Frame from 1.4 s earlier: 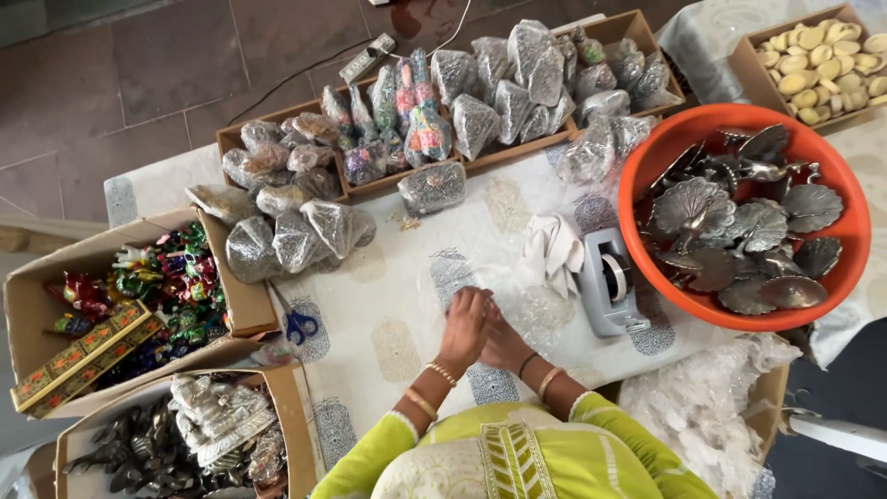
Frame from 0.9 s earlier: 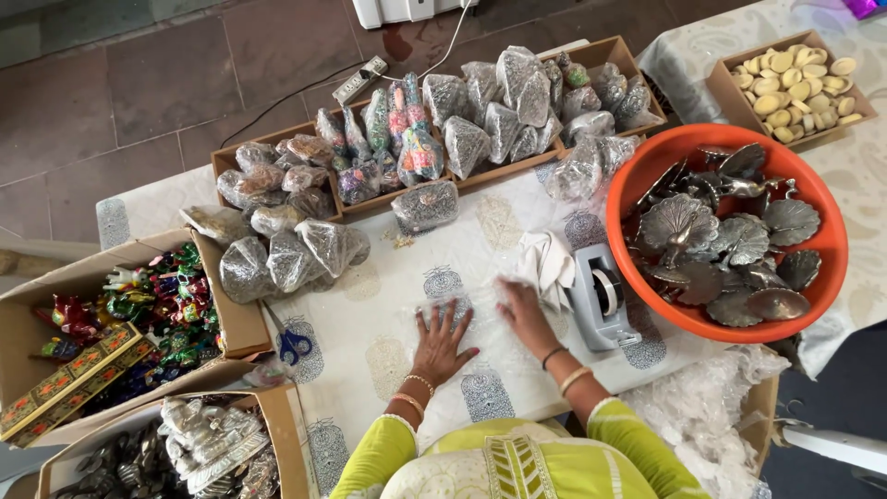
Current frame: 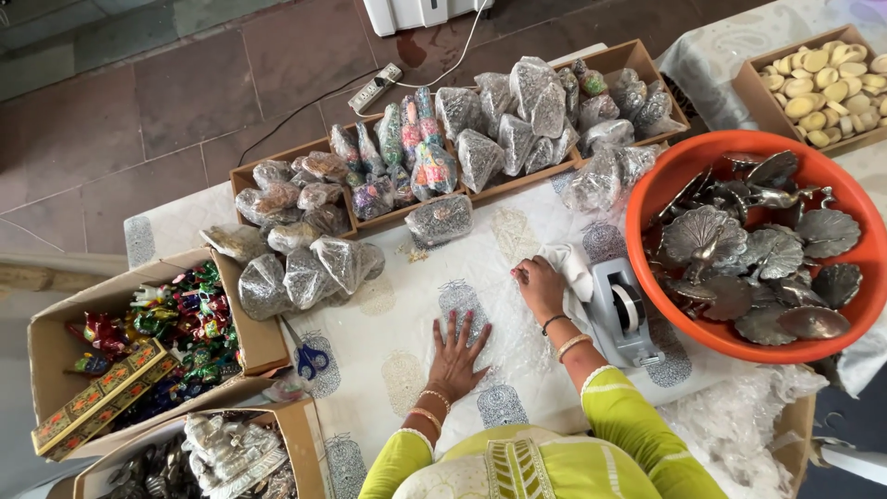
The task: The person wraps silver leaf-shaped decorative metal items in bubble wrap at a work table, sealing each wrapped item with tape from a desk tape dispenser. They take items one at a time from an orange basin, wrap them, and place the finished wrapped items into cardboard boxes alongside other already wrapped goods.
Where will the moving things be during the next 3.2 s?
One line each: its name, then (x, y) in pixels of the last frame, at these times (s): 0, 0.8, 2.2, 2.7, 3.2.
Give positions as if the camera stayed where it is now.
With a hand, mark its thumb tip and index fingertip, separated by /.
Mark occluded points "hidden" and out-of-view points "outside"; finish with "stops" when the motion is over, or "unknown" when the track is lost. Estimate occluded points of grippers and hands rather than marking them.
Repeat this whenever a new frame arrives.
clear bubble wrap sheet: (496, 324) (495, 328) (493, 346) stops
right hand: (513, 271)/(518, 273) (540, 391)/(531, 381) (492, 407)/(489, 407) (477, 418)/(472, 403) (492, 449)/(480, 438)

